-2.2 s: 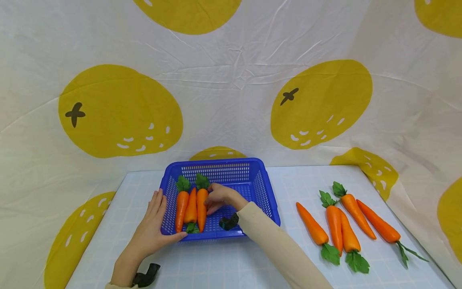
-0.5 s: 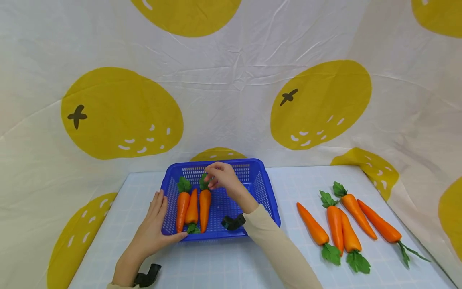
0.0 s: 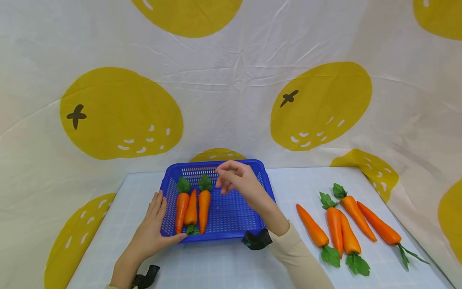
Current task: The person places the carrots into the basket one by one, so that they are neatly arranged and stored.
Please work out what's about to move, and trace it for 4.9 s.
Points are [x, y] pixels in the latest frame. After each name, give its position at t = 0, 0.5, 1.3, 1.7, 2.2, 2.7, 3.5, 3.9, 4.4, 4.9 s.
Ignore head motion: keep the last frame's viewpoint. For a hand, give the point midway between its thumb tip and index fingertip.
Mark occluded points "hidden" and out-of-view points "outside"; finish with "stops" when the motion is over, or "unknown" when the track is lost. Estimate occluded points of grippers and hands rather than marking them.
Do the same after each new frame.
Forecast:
orange toy carrot: [314, 229] [314, 229] [314, 229] [314, 229] [314, 229] [313, 229] [309, 220] [306, 213] [302, 207] [297, 200]
right hand: [216, 174] [255, 184] [314, 190] [313, 197] [310, 215] [307, 221] [307, 212] [306, 205] [304, 196] [298, 188]

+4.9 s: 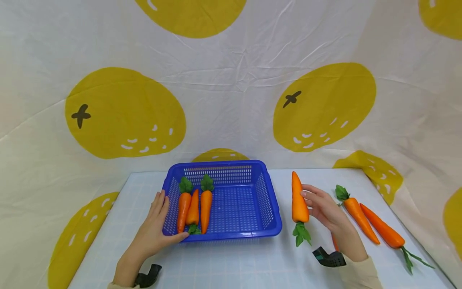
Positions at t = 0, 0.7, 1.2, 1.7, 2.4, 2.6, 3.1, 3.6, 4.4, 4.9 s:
orange toy carrot: [299, 201] [274, 181] [249, 173] [224, 174] [217, 190] [217, 194] [220, 201] [221, 208] [216, 210] [214, 212]
right hand: [300, 189] [275, 170] [250, 162] [224, 163] [214, 181] [214, 185] [217, 194] [219, 200] [215, 201] [214, 201]

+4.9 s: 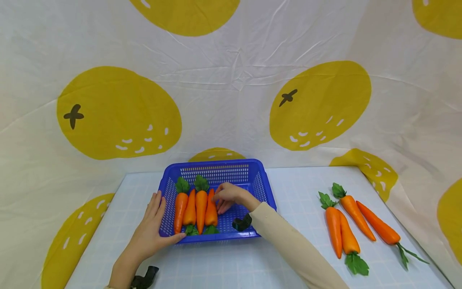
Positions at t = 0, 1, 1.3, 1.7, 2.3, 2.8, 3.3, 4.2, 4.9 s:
right hand: [211, 201] [212, 194] [210, 185] [225, 178] [275, 178] [320, 175] [335, 181] [334, 211] [328, 213]

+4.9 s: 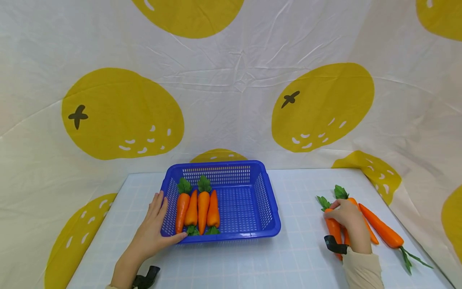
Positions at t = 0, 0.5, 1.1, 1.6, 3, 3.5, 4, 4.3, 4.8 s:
orange toy carrot: [334, 228] [331, 225] [323, 219] [317, 214] [281, 205] [264, 199] [245, 193] [234, 191] [222, 190]
right hand: [330, 215] [329, 212] [321, 205] [316, 197] [278, 188] [261, 182] [242, 177] [231, 176] [219, 175]

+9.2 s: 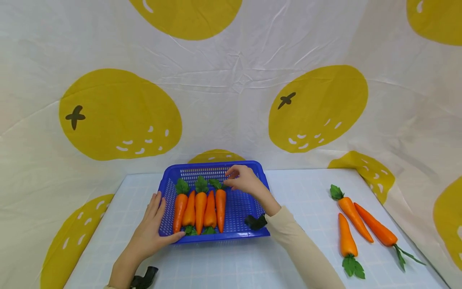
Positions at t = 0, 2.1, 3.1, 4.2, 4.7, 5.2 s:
orange toy carrot: [346, 239] hidden [332, 230] [330, 226] [322, 214] [306, 201]

